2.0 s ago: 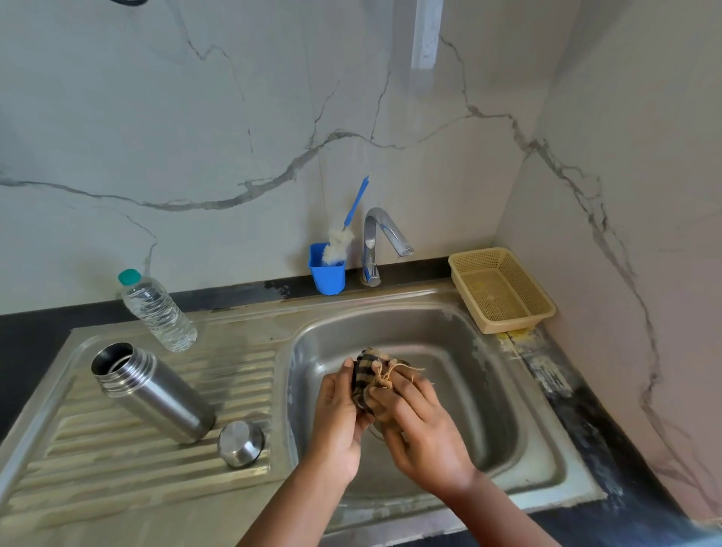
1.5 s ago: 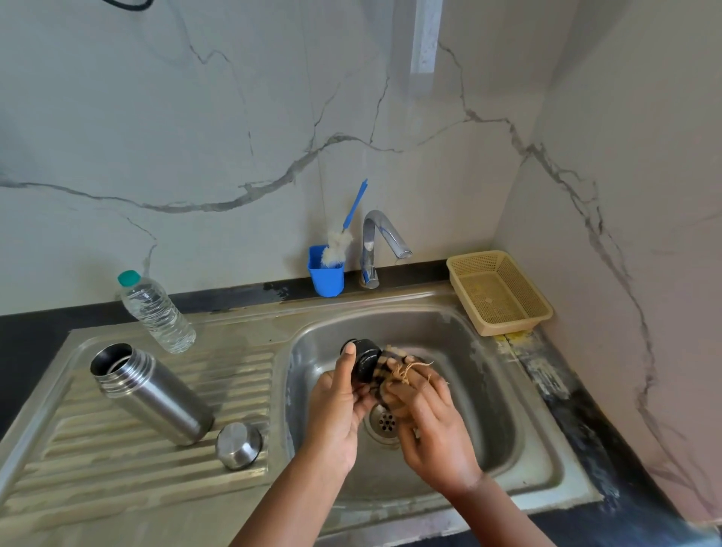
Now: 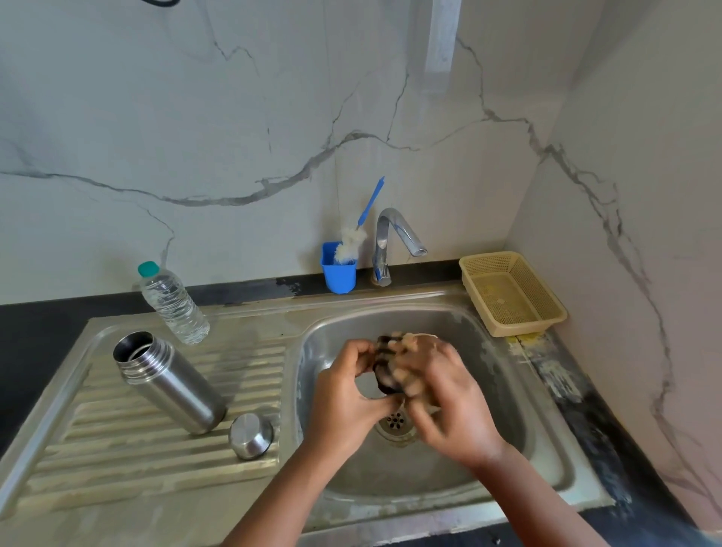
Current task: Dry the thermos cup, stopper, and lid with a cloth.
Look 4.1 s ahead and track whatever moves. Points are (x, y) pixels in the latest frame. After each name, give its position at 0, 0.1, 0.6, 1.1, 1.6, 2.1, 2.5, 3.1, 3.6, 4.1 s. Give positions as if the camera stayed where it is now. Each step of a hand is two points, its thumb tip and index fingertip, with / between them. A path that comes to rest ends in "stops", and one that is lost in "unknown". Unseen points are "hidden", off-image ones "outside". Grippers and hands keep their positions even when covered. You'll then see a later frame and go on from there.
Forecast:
brown and black checked cloth: (405, 359) (423, 364) (417, 417) (432, 416) (426, 429) (411, 437) (404, 445) (403, 372) (384, 373) (410, 381)
black thermos stopper: (386, 376) (391, 374) (401, 380) (341, 397) (255, 373) (248, 376) stops
steel cup-shaped thermos lid: (250, 435) (250, 435) (250, 435) (250, 435) (250, 435) (257, 434) (282, 396) (369, 378) (369, 385) (380, 378)
left hand: (409, 398)/(383, 353) (412, 401)/(384, 355) (386, 386)/(397, 389) (333, 407)/(350, 381) (262, 380)/(248, 365) (280, 442)/(255, 399) (297, 394)/(268, 386) (360, 370)/(373, 389) (366, 395)/(383, 387) (371, 381)/(385, 386)
right hand: (411, 388)/(396, 359) (414, 370)/(419, 343) (409, 392)/(416, 381) (429, 397)/(443, 384) (423, 409)/(436, 398) (407, 415)/(419, 407) (405, 418)/(411, 410) (399, 399)/(388, 366) (392, 406)/(371, 384) (374, 402)/(398, 353)

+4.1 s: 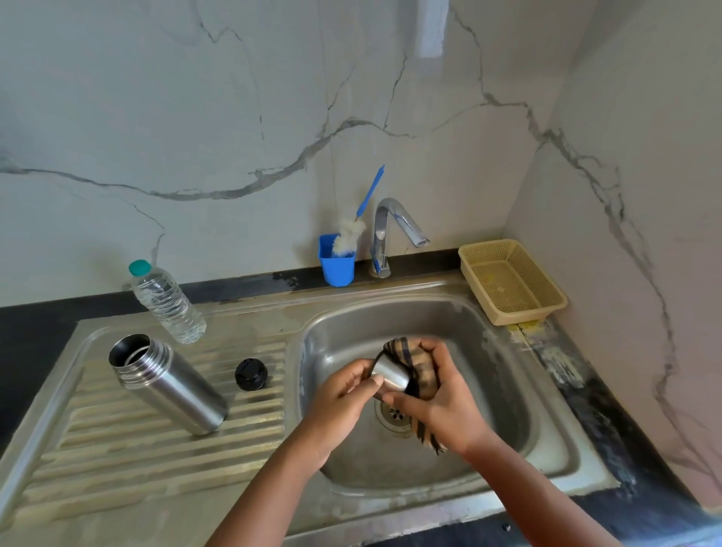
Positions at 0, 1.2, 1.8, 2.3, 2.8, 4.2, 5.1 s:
brown and black checked cloth: (419, 374) (418, 393) (428, 367) (422, 418) (437, 402) (393, 393) (400, 388)
steel cup-shaped thermos lid: (390, 373) (397, 363) (401, 366) (396, 373) (383, 379) (364, 377) (376, 400)
left hand: (379, 376)/(393, 380) (371, 373)/(384, 360) (382, 374)/(402, 367) (386, 408)/(406, 396) (370, 408)/(393, 395) (350, 350)/(371, 374) (374, 368)/(380, 400)
right hand: (383, 397)/(405, 346) (391, 387)/(411, 343) (396, 380)/(418, 345) (419, 376)/(414, 369) (434, 378)/(448, 370) (383, 399)/(374, 385) (391, 405)/(387, 415)

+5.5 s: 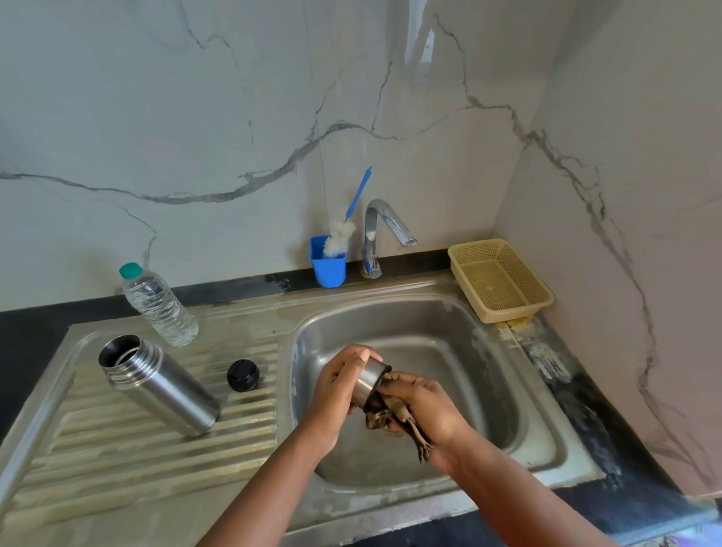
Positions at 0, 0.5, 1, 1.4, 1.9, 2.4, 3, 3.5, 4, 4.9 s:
brown and black checked cloth: (396, 415) (385, 384) (389, 399) (377, 375) (389, 394) (380, 378) (414, 376) (409, 386) (388, 372) (422, 428)
steel cup-shaped thermos lid: (369, 383) (366, 381) (361, 382) (361, 377) (363, 375) (362, 377) (337, 358) (355, 375) (373, 388) (409, 366)
left hand: (369, 352)/(382, 366) (344, 336)/(387, 390) (360, 348)/(367, 377) (360, 335)/(371, 379) (368, 348)/(359, 374) (364, 349)/(369, 373) (352, 357)/(324, 351) (349, 365)/(352, 376) (364, 383)/(376, 382) (401, 393)/(419, 385)
right hand: (378, 389)/(381, 404) (390, 382)/(382, 391) (384, 399)/(369, 404) (383, 379)/(372, 381) (383, 388)/(371, 391) (387, 385)/(374, 388) (416, 371)/(401, 356) (409, 377)/(400, 352) (396, 365)/(391, 347) (437, 363)/(391, 369)

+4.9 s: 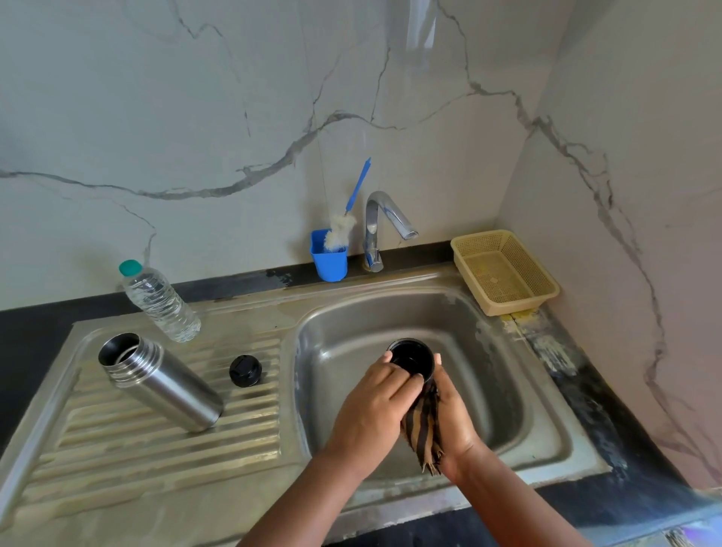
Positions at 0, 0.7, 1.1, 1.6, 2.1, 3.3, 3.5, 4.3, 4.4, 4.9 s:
brown and black checked cloth: (424, 423) (440, 393) (443, 380) (466, 343) (498, 268) (512, 284) stops
steel cup-shaped thermos lid: (411, 361) (388, 367) (402, 365) (416, 310) (419, 329) (412, 360) (367, 367) (244, 426) stops
left hand: (402, 389)/(421, 380) (376, 367)/(393, 356) (425, 353)/(415, 375) (443, 329)/(436, 320) (422, 339)/(436, 330) (378, 386)/(373, 361) (332, 405)/(329, 379) (227, 464)/(229, 432) (229, 465)/(231, 434) (91, 363)/(86, 345)
right hand: (439, 357)/(392, 364) (444, 363)/(431, 349) (433, 379)/(444, 326) (477, 312)/(483, 310) (520, 257)/(520, 250) (417, 374)/(400, 344) (368, 382)/(365, 348) (244, 448)/(240, 406) (243, 447)/(240, 407) (191, 306)/(200, 291)

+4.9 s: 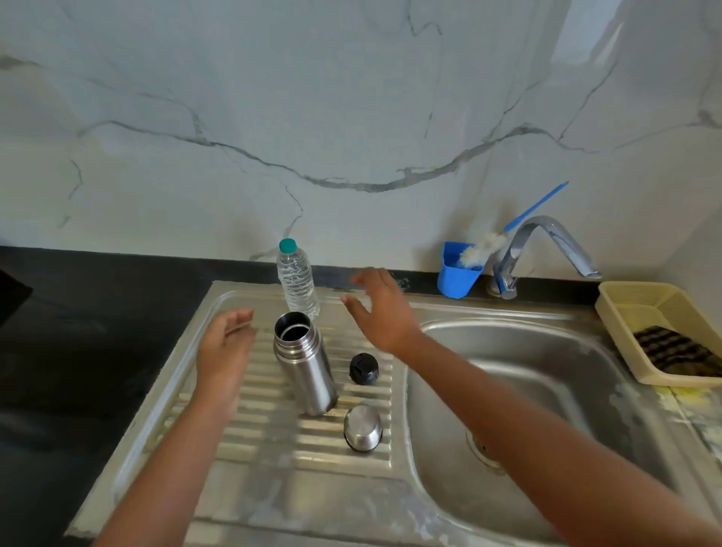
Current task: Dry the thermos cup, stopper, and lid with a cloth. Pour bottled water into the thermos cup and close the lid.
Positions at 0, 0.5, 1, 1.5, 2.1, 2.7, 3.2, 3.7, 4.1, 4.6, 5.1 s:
clear plastic water bottle: (297, 281) (298, 290) (304, 282) (360, 290) (396, 484) (402, 515) (396, 518) (393, 503) (394, 509) (390, 509) (379, 502)
teal bottle cap: (288, 246) (287, 248) (295, 240) (357, 224) (409, 445) (416, 495) (405, 496) (399, 506) (402, 499) (393, 500) (380, 492)
left hand: (253, 329)/(253, 311) (298, 266)/(284, 247) (302, 250)/(299, 236) (366, 243)/(364, 220) (412, 471)/(412, 436) (431, 541)/(420, 468) (409, 536)/(419, 489) (414, 533)/(411, 467) (422, 536)/(413, 463) (421, 540)/(403, 469) (404, 533)/(387, 476)
right hand: (345, 296)/(352, 283) (299, 266)/(285, 239) (305, 247)/(296, 234) (364, 240)/(359, 221) (403, 461)/(404, 413) (415, 505)/(408, 464) (393, 488)/(399, 461) (401, 508)/(382, 461) (418, 502)/(376, 469) (390, 497)/(372, 462) (382, 483)/(365, 447)

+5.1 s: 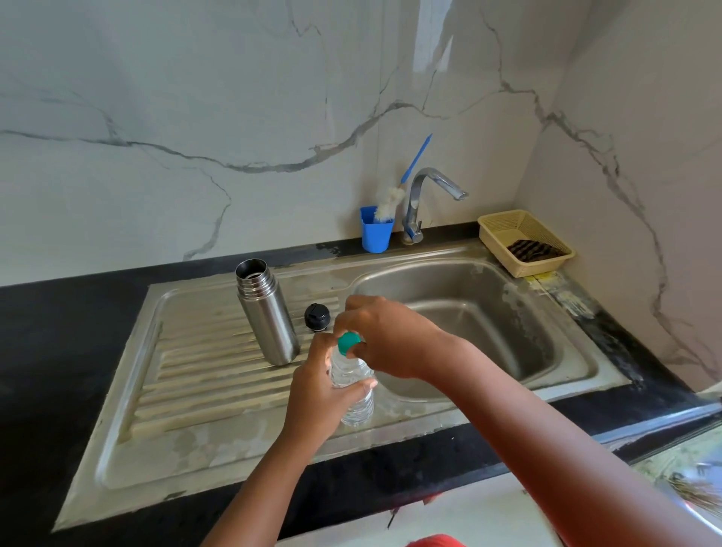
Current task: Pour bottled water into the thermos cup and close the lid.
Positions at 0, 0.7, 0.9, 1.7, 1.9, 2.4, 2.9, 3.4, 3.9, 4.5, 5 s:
stainless steel thermos body: (267, 315) (267, 315) (267, 315) (267, 315) (267, 315) (267, 316) (255, 354) (280, 393) (278, 393) (279, 392) (305, 384)
clear plastic water bottle: (352, 383) (354, 380) (352, 380) (354, 380) (352, 383) (352, 383) (352, 383) (352, 383) (352, 383) (352, 378) (349, 322)
teal bottle cap: (349, 343) (392, 343) (384, 398) (383, 410) stops
left hand: (374, 383)/(352, 341) (376, 383)/(347, 354) (374, 384)/(346, 355) (373, 382)/(333, 323) (296, 320)/(269, 294) (275, 297)/(248, 270) (258, 332)/(236, 293) (279, 385)/(261, 342) (289, 392)/(261, 347) (292, 395)/(262, 354) (319, 384)/(293, 337)
right hand: (350, 346)/(331, 329) (381, 357)/(392, 345) (382, 408)/(392, 404) (368, 339)/(364, 332) (317, 295)/(320, 287) (265, 300)/(263, 267) (239, 318)/(244, 286) (254, 373)/(271, 327) (357, 314)/(354, 302) (336, 408)/(346, 365) (348, 359)/(351, 315)

